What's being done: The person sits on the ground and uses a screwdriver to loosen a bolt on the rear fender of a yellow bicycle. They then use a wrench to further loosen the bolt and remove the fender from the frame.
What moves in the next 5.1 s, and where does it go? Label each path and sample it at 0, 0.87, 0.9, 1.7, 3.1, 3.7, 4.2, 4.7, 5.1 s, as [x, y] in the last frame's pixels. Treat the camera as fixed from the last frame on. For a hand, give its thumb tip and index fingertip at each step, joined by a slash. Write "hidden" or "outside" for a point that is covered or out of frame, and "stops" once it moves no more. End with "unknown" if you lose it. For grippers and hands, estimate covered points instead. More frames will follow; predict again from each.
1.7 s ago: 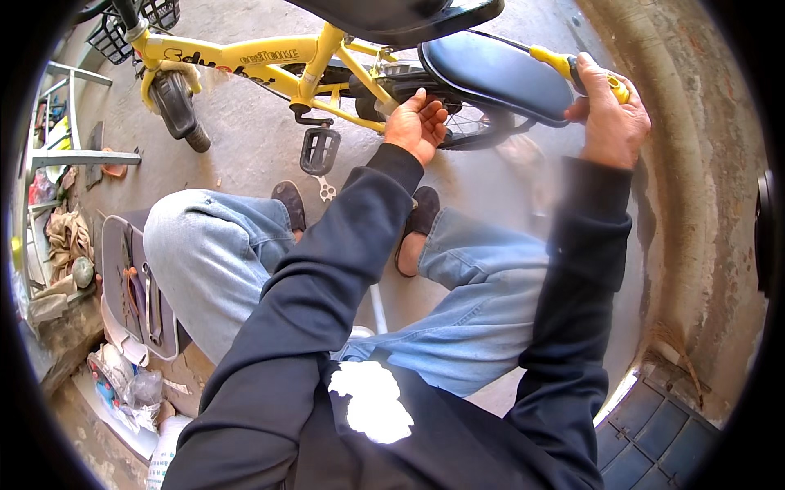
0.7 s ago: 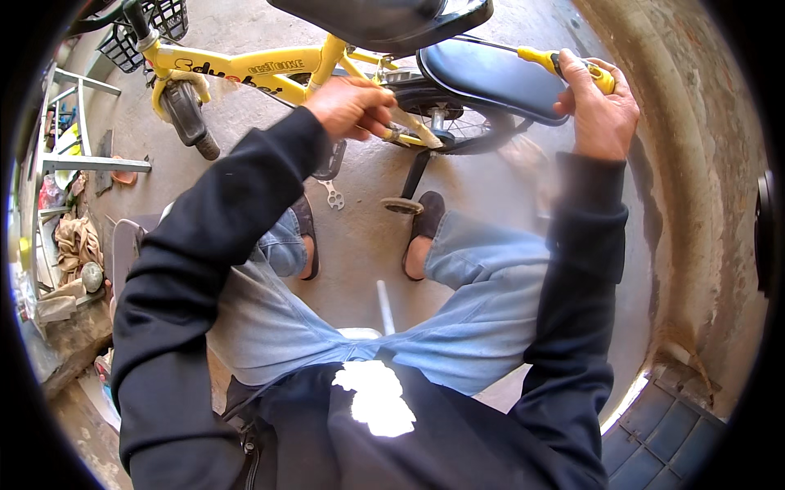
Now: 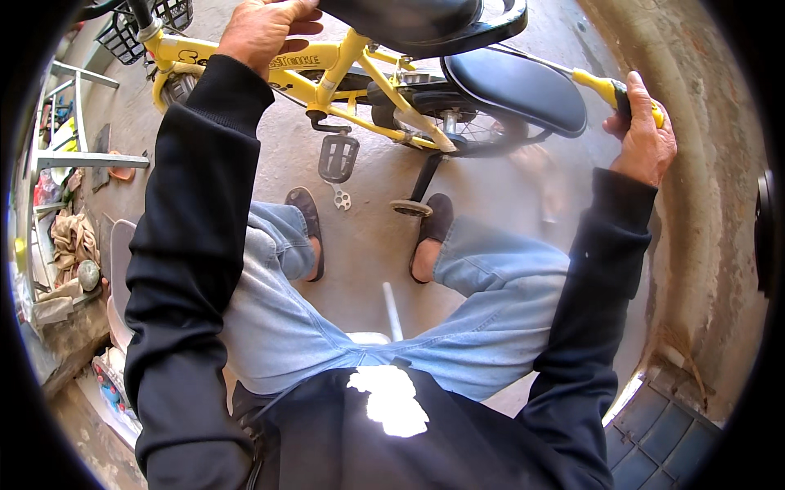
yellow children's bicycle: [362, 76] [361, 78] [361, 78] [351, 74] [306, 51] [290, 55] [360, 86] [376, 90] [392, 89]
yellow-handled screwdriver: [586, 78] [587, 140] [585, 142] [582, 139] [536, 174] [514, 214] [449, 325] [430, 336] [444, 327]
left hand: outside/[305, 1] [304, 26]/[301, 31] [303, 27]/[300, 34] [278, 42]/[282, 46] [267, 7]/[289, 27] [285, 29]/[299, 35] [331, 40]/[340, 41] [338, 48]/[344, 37] [360, 50]/[359, 52]
right hand: [630, 77]/[628, 90] [599, 107]/[601, 101] [594, 107]/[597, 100] [575, 108]/[574, 88] [501, 65]/[502, 73] [492, 133]/[495, 145] [446, 259]/[453, 264] [413, 279]/[429, 291] [433, 277]/[449, 286]

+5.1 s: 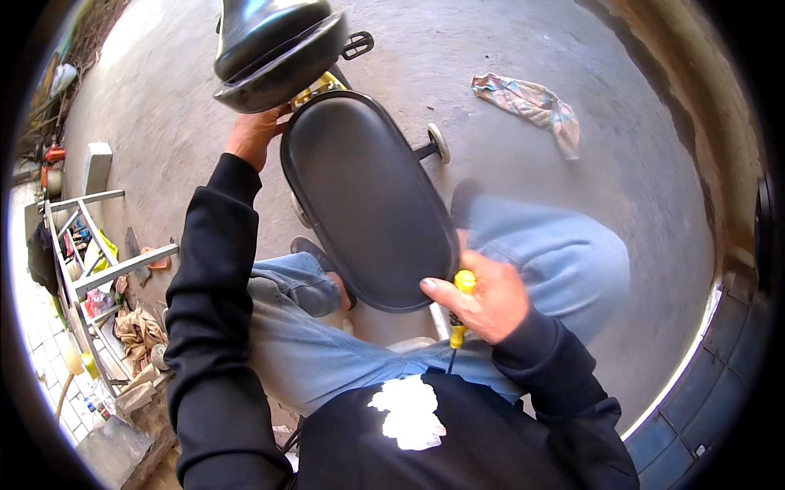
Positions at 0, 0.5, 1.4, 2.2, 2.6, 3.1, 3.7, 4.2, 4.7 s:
yellow children's bicycle: [326, 108] [320, 108] [330, 134] stops
yellow-handled screwdriver: [457, 331] [466, 337] [454, 55] [438, 84] [437, 89] [430, 74] [408, 78] [435, 81] [437, 100]
left hand: [286, 85]/[292, 83] [322, 102]/[322, 99] [318, 131]/[317, 115] [315, 119]/[317, 112] stops
right hand: [428, 285]/[458, 283] [446, 275]/[476, 278] [501, 13]/[493, 26] [494, 54]/[485, 68] [495, 56]/[487, 69] [487, 39]/[471, 66] [478, 40]/[471, 57] [464, 80]/[469, 82] [465, 83]/[466, 96]

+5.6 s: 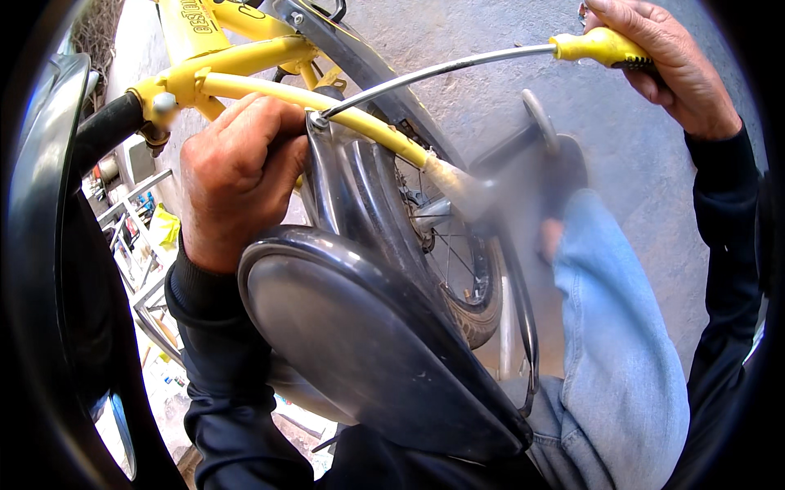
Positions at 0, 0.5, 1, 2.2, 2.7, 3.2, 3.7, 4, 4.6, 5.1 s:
yellow-handled screwdriver: [527, 50] [526, 33] [510, 23] [512, 30] [497, 24] [423, 52] [408, 57] [388, 56] [421, 50] [507, 39]
right hand: outside/[593, 31] outside outside/[584, 13] outside/[590, 9] outside outside/[574, 24] outside/[585, 33] outside/[591, 2] outside/[591, 4] outside/[595, 33]

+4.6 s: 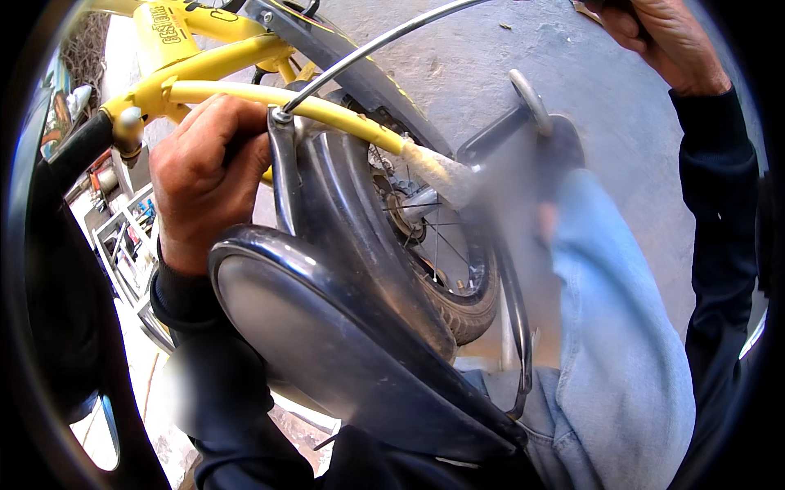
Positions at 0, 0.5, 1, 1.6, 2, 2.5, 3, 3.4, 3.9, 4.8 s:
yellow-handled screwdriver: [392, 34] [483, 15] [378, 38] [376, 39] [358, 44] [361, 46] [365, 44] [375, 43] [368, 45] [357, 47]
right hand: outside outside/[578, 2] outside outside unknown

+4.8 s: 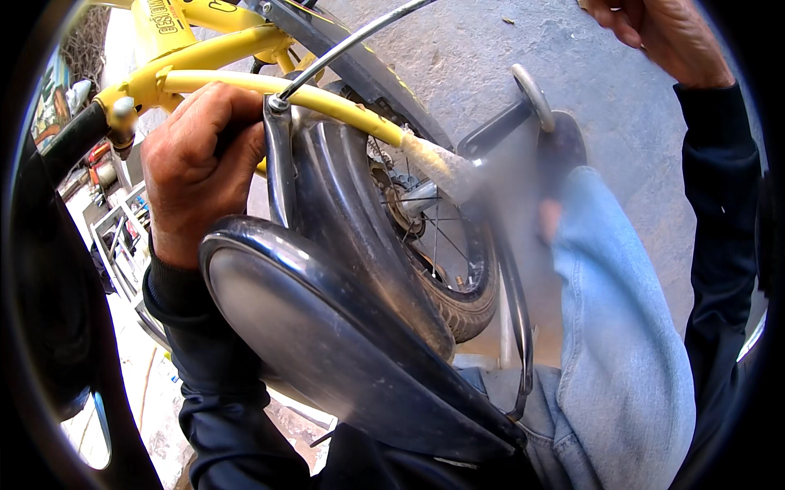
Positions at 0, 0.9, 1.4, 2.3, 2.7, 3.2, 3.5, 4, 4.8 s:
yellow-handled screwdriver: [356, 38] [352, 39] [350, 41] [351, 42] [352, 40] [445, 6] [380, 28] [359, 36] [353, 36]

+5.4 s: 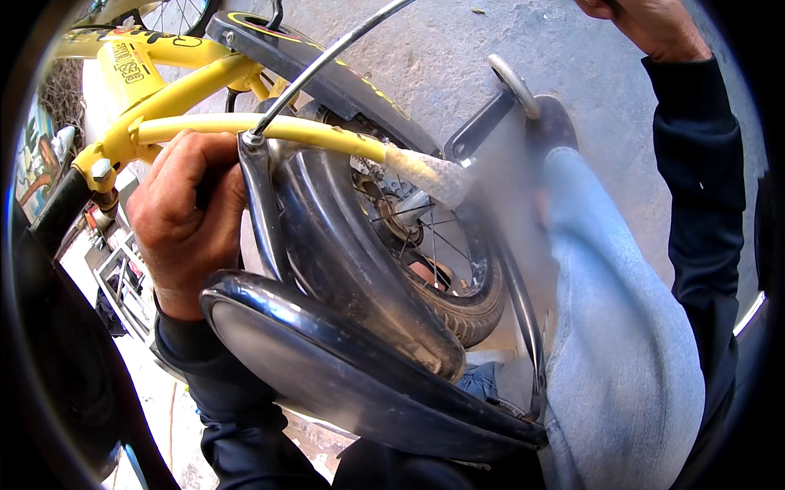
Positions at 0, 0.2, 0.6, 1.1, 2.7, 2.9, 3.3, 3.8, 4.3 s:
yellow-handled screwdriver: [328, 56] [320, 57] [307, 62] [313, 61] [304, 64] stops

